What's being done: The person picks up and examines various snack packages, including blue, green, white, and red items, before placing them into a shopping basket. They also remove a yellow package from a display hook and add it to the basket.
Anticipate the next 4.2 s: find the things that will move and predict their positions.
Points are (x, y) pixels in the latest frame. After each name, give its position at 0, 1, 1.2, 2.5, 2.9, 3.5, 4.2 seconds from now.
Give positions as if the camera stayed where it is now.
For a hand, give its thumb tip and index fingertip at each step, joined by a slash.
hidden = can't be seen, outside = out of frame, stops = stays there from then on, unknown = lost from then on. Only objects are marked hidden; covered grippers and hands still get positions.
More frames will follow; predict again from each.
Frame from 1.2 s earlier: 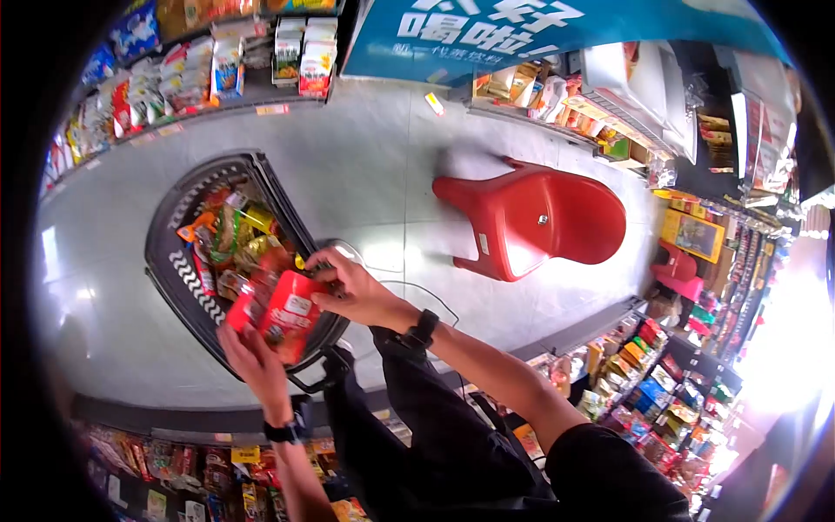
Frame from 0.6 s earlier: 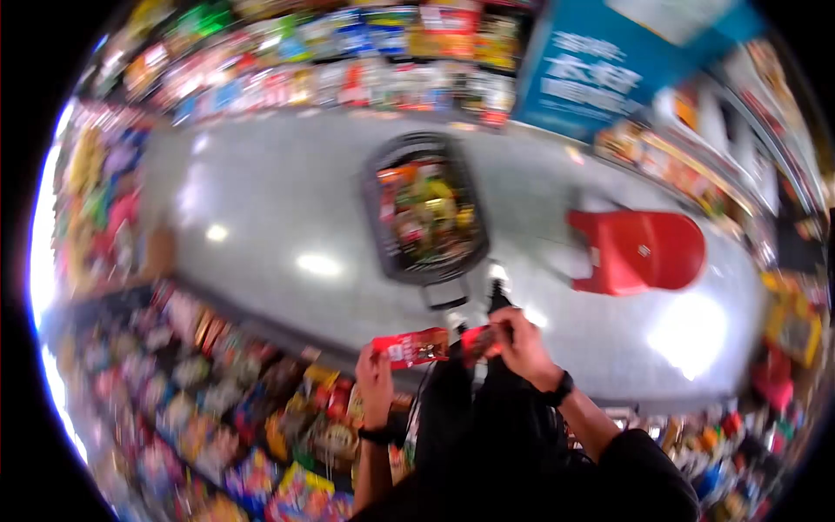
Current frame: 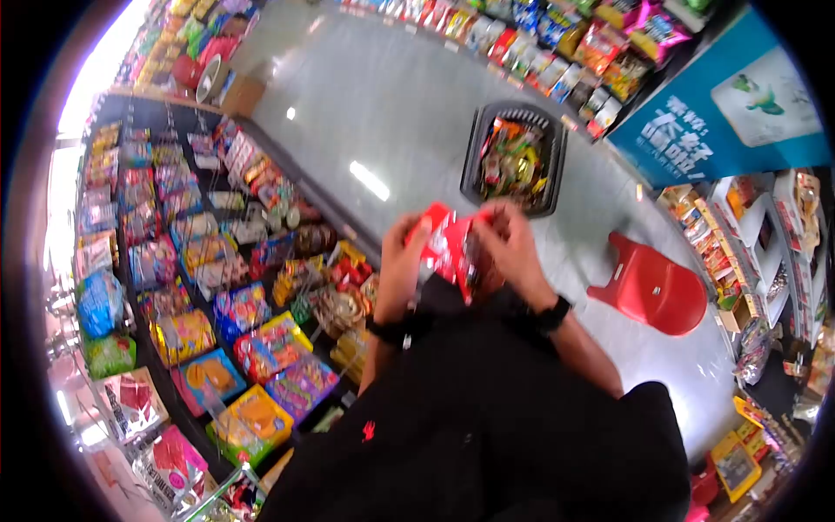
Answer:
red snack packet: (437, 239) (355, 69) (396, 47) hidden hidden hidden hidden
red snack packet: (470, 254) (373, 70) (409, 49) (508, 46) (501, 53) stops
left hand: (427, 222)/(434, 217) (362, 69)/(372, 66) (400, 52)/(409, 50) (436, 66)/(439, 68) (452, 64)/(454, 66) (484, 108)/(487, 110) (508, 134)/(509, 131)
right hand: (478, 222)/(482, 215) (386, 48)/(394, 50) (410, 36)/(423, 30) (500, 53)/(506, 48) (479, 56)/(491, 48) (493, 138)/(502, 143) (507, 141)/(510, 150)

